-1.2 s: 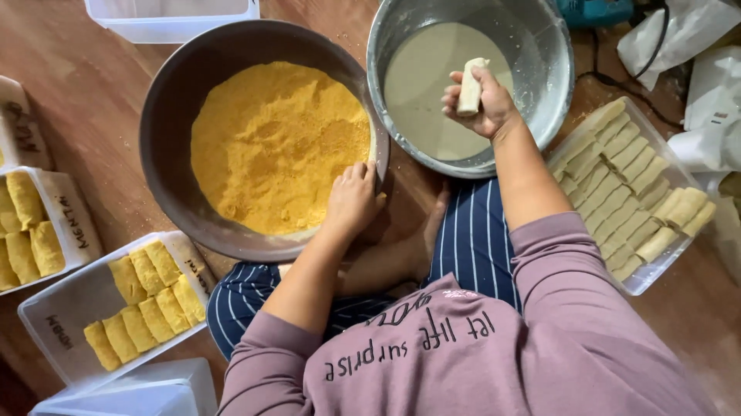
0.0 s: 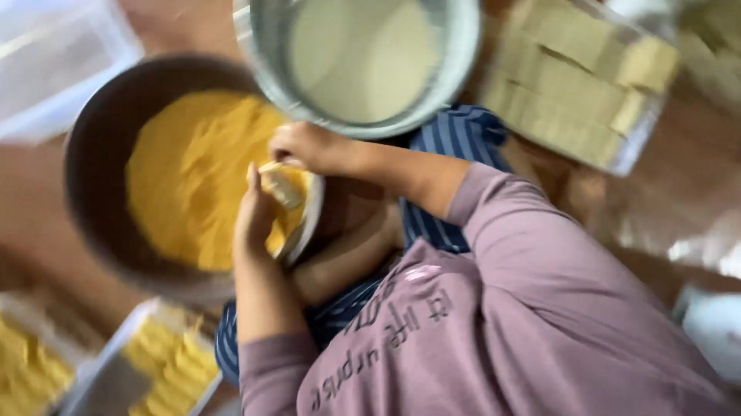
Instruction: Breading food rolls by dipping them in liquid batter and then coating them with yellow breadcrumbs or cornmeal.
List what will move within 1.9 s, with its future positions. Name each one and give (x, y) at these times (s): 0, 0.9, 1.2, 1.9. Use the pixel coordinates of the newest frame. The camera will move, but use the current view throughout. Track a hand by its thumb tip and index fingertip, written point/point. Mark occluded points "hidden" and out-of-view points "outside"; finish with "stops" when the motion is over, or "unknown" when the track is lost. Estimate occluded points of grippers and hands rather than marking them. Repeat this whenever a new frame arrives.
food roll: (281, 186) (256, 196) (247, 199) (147, 149)
food roll: hidden hidden outside (326, 79)
left hand: (247, 166)/(269, 184) (197, 198)/(201, 177) (255, 218)/(241, 198) (211, 198)/(194, 182)
right hand: (285, 165)/(281, 163) (594, 30)/(590, 32) outside (325, 69)/(317, 68)

